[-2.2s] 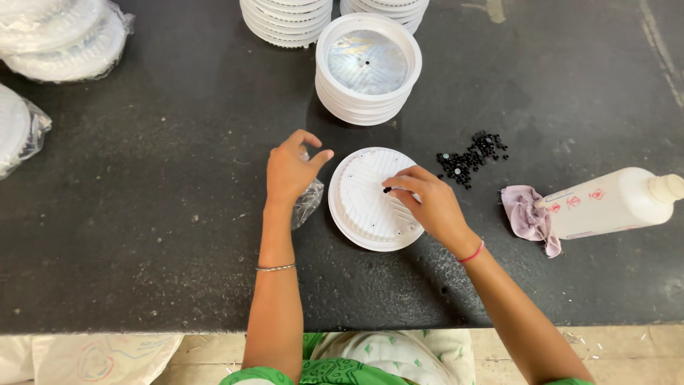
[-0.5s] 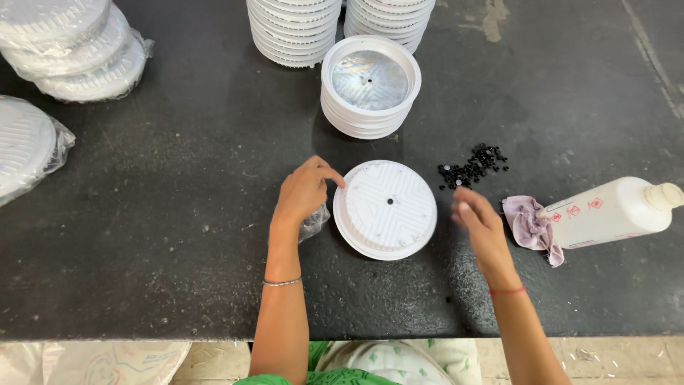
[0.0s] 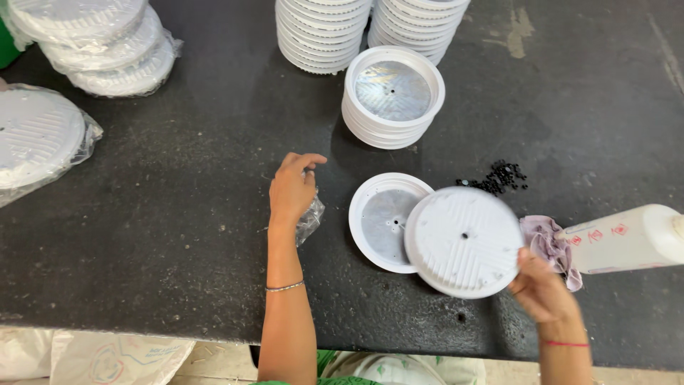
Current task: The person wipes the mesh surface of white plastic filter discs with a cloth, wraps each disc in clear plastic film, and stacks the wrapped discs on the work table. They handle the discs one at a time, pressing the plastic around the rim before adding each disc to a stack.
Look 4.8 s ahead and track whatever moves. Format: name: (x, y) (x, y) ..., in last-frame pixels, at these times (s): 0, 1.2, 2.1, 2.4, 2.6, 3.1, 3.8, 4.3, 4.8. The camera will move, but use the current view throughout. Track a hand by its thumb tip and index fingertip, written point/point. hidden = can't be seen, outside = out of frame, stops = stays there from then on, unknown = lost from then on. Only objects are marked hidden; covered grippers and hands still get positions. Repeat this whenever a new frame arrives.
white plastic filter disc: (465, 241) (398, 78) stops
small black plug: hidden hidden hidden hidden hidden hidden (454, 209) (420, 212) (397, 221)
left hand: (309, 175)/(323, 161) (322, 170)/(326, 159) (321, 174)/(322, 163) (318, 172)/(320, 161) (318, 173)/(323, 160) (347, 176)/(347, 190) (352, 183)/(350, 185) (359, 183)/(356, 184) (363, 184)/(359, 186)
right hand: (522, 249)/(504, 244) (402, 122)/(399, 103) (385, 327)/(374, 309) (384, 284)/(381, 259) (392, 270)/(381, 254) (430, 226)/(424, 218) (458, 215)/(464, 207) (425, 221)/(426, 210) (401, 228)/(398, 216)

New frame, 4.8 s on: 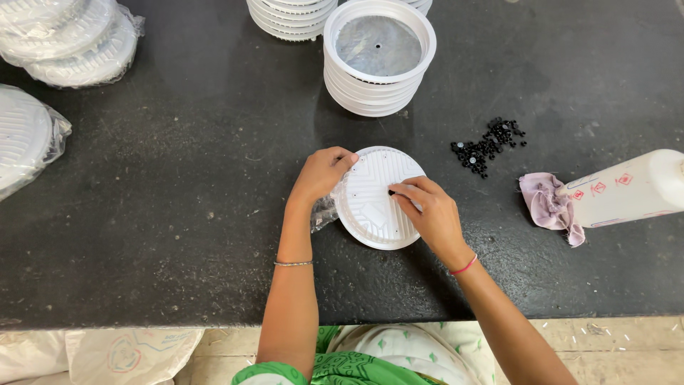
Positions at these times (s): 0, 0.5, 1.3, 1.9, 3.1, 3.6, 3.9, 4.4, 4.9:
white plastic filter disc: (384, 198) (384, 198) (391, 195) (401, 18) (384, 35) stops
crumpled clear plastic bag: (324, 213) (324, 213) (324, 213) (324, 213) (235, 196) outside hidden hidden hidden
white plastic filter disc: (16, 136) (16, 136) (16, 136) (16, 136) (16, 136) (16, 136) (16, 136) (16, 136) (67, 128)
clear plastic bag: (27, 141) (27, 141) (27, 141) (27, 141) (27, 141) (27, 141) (27, 141) (27, 141) (78, 134)
left hand: (355, 158)/(351, 161) (355, 158)/(353, 160) (358, 149)/(360, 145) (295, 119)/(290, 113) (239, 200)/(234, 188) outside (157, 329)/(145, 315) outside (72, 195)/(46, 165)
right hand: (396, 200)/(392, 188) (404, 208)/(391, 193) (444, 198)/(433, 187) (407, 76)/(405, 60) (381, 248)/(374, 239) (351, 272)/(344, 267) (358, 270)/(349, 266) (358, 268)/(349, 265) (350, 275)/(343, 271)

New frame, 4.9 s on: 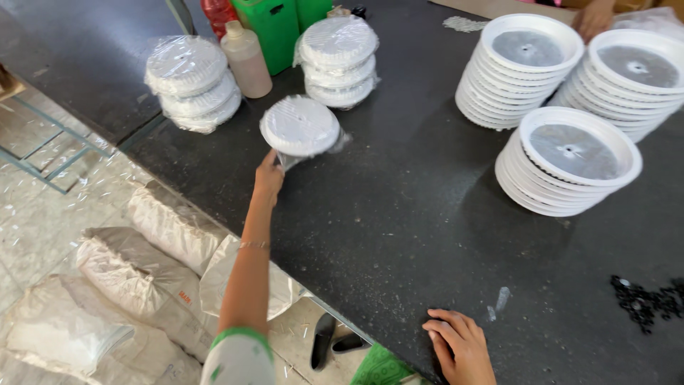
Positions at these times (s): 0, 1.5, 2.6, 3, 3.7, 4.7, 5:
white plastic filter disc: (300, 124) (435, 267) (433, 257) (483, 282) (474, 286) (536, 309) (520, 299)
clear plastic bag: (302, 129) (448, 270) (450, 261) (504, 288) (487, 297) (459, 273) (449, 250)
left hand: (282, 163)/(281, 140) (433, 259)/(433, 246) (396, 223)/(393, 221) (477, 245)/(473, 244) (458, 233)/(454, 211) (454, 240)/(447, 209) (442, 226)/(443, 222)
right hand: (432, 334)/(428, 326) (447, 265)/(444, 249) (496, 284)/(494, 275) (545, 311)/(545, 296) (522, 310)/(520, 302) (562, 367)/(551, 362) (576, 358)/(568, 358)

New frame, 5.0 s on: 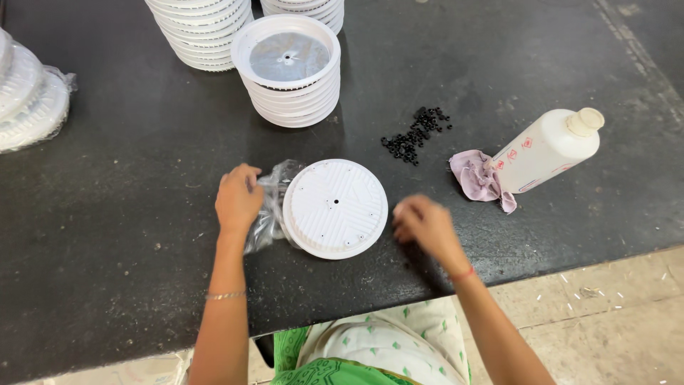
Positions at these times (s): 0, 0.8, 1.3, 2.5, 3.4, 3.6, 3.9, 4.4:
white plastic filter disc: (337, 206) (337, 206) (337, 206) (337, 206) (337, 206) (361, 208) (402, 207) (308, 24)
clear plastic bag: (269, 205) (265, 205) (259, 223) stops
small black plug: hidden (423, 170) (353, 191) (344, 198) (342, 198) (364, 203) (400, 201) hidden
left hand: (259, 185)/(256, 182) (285, 176)/(274, 178) (283, 176)/(295, 174) (284, 176)/(293, 171) (298, 176)/(297, 179) (302, 180)/(309, 180) (293, 174)/(293, 156) (300, 177)/(297, 161)
right hand: (402, 211)/(400, 214) (425, 174)/(430, 166) (356, 197)/(352, 186) (354, 207)/(343, 195) (396, 194)/(385, 168) (426, 207)/(413, 201) (461, 200)/(444, 195) (340, 75)/(336, 61)

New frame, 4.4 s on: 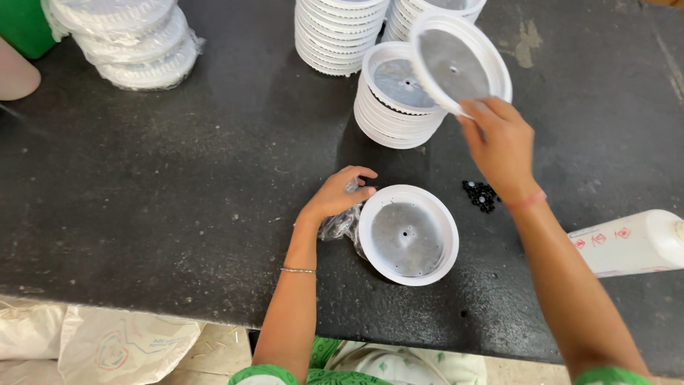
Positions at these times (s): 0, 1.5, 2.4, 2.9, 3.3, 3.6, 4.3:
white plastic filter disc: (458, 66) (414, 74) stops
white plastic filter disc: (407, 234) (421, 229) (406, 223) (410, 226) (409, 225) stops
small black plug: hidden hidden hidden (470, 201) (469, 209) (467, 204) (407, 224)
left hand: (373, 193)/(373, 178) (364, 195)/(373, 180) (370, 175)/(371, 177) (371, 178)/(372, 179) stops
right hand: (461, 116)/(463, 103) (397, 292)/(397, 270) (453, 233)/(456, 225) (473, 204)/(474, 197) (473, 214)/(477, 208) (466, 208)/(470, 202) (410, 230)/(407, 220)

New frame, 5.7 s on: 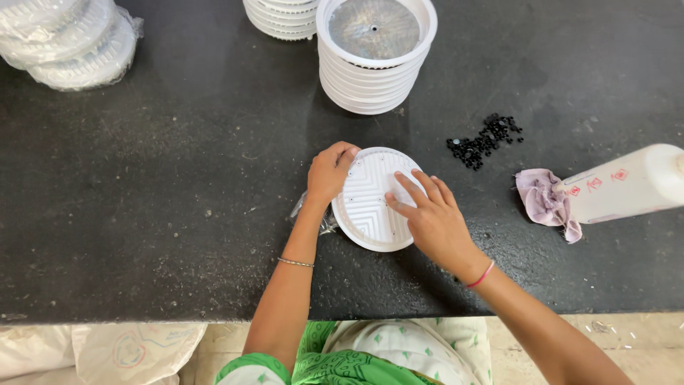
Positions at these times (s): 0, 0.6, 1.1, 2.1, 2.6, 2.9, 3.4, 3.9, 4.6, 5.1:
white plastic filter disc: (382, 199) (384, 198) (383, 194) outside (384, 6) (381, 10) stops
clear plastic bag: (322, 219) (322, 219) (322, 219) (331, 194) (171, 300) outside (37, 382) hidden hidden hidden
left hand: (353, 151)/(356, 152) (352, 142)/(358, 150) (354, 141)/(352, 147) (335, 191)/(314, 152) (141, 297)/(150, 279) outside/(65, 381) (65, 349)/outside (57, 303)/(11, 311) (287, 135)/(283, 122) (281, 131)/(282, 125)
right hand: (418, 219)/(390, 199) (441, 201)/(424, 194) (390, 201)/(431, 163) (416, 65)/(415, 45) (398, 55)/(388, 46) (379, 65)/(379, 47) (374, 179)/(370, 168) (403, 192)/(399, 184) (376, 183)/(368, 180) (386, 79)/(390, 53)

